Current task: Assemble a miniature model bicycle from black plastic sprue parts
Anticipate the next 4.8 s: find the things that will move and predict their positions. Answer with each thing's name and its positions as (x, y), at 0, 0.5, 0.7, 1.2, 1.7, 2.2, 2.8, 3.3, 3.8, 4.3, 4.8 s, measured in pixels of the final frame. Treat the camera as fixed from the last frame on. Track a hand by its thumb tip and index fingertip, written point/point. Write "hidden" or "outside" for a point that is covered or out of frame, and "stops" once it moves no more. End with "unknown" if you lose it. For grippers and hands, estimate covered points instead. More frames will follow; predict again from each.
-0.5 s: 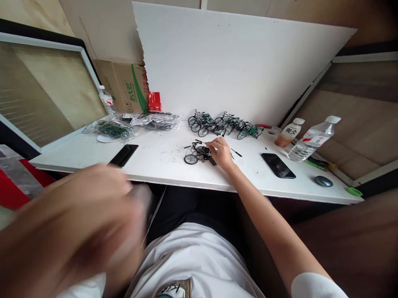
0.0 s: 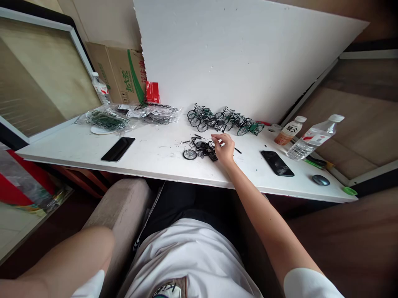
small silver and black pedal crank assembly: (213, 137) (213, 137) (211, 139) (207, 137) (200, 133) (194, 136) (198, 136) stops
right hand: (214, 136)/(211, 136) (214, 136)/(211, 137) (211, 138)/(209, 139) (207, 136)/(206, 137) (202, 136)/(200, 130) (201, 137)/(199, 138) stops

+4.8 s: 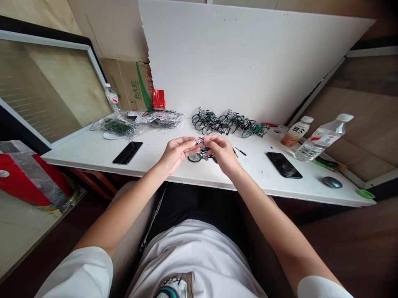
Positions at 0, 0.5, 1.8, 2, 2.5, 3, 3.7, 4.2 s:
small silver and black pedal crank assembly: (200, 142) (198, 142) (175, 143) (174, 143) (174, 144) (181, 146) (189, 147) (190, 147)
left hand: (196, 142)/(196, 140) (199, 146)/(196, 141) (176, 141)/(169, 137) (174, 142)/(169, 138) (176, 143)/(170, 138) (182, 146)/(176, 138) (194, 151)/(187, 139) (194, 151)/(187, 140)
right hand: (205, 139)/(203, 140) (208, 137)/(203, 142) (200, 150)/(198, 150) (192, 147)/(189, 148) (183, 148)/(182, 150) (187, 143)/(186, 145) (194, 147)/(192, 148) (194, 148)/(192, 149)

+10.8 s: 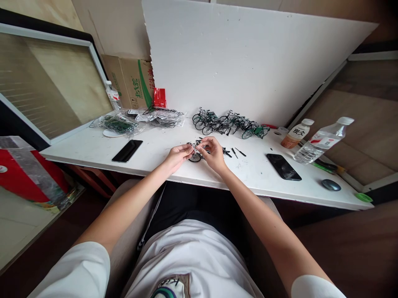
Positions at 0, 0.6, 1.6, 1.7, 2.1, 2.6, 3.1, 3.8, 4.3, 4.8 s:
right hand: (197, 147)/(203, 141) (197, 149)/(203, 144) (199, 149)/(200, 151) (199, 149)/(199, 151) (198, 150)/(199, 150) (198, 150)/(200, 148) (197, 149)/(197, 149) stops

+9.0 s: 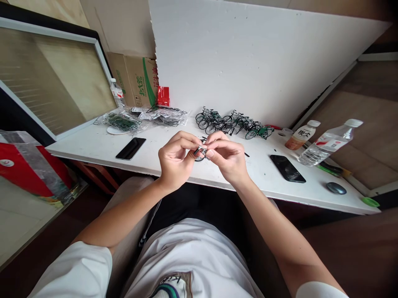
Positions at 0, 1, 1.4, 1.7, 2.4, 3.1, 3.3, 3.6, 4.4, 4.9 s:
small silver and black pedal crank assembly: (203, 149) (210, 143) (209, 145) (208, 144) (209, 146) (208, 146) (204, 144) (205, 141) (207, 146) (206, 145)
left hand: (210, 153)/(202, 154) (214, 152)/(213, 143) (214, 154)/(214, 144) (213, 154)/(213, 144) (212, 155)/(216, 144) (212, 153)/(214, 145) (210, 150)/(209, 145) stops
right hand: (205, 153)/(204, 151) (213, 146)/(212, 142) (213, 148)/(213, 145) (212, 150)/(211, 146) (213, 149)/(213, 145) (212, 147)/(212, 144) (207, 147)/(208, 145) (210, 145)/(210, 145) (211, 151)/(210, 147) (210, 151)/(209, 146)

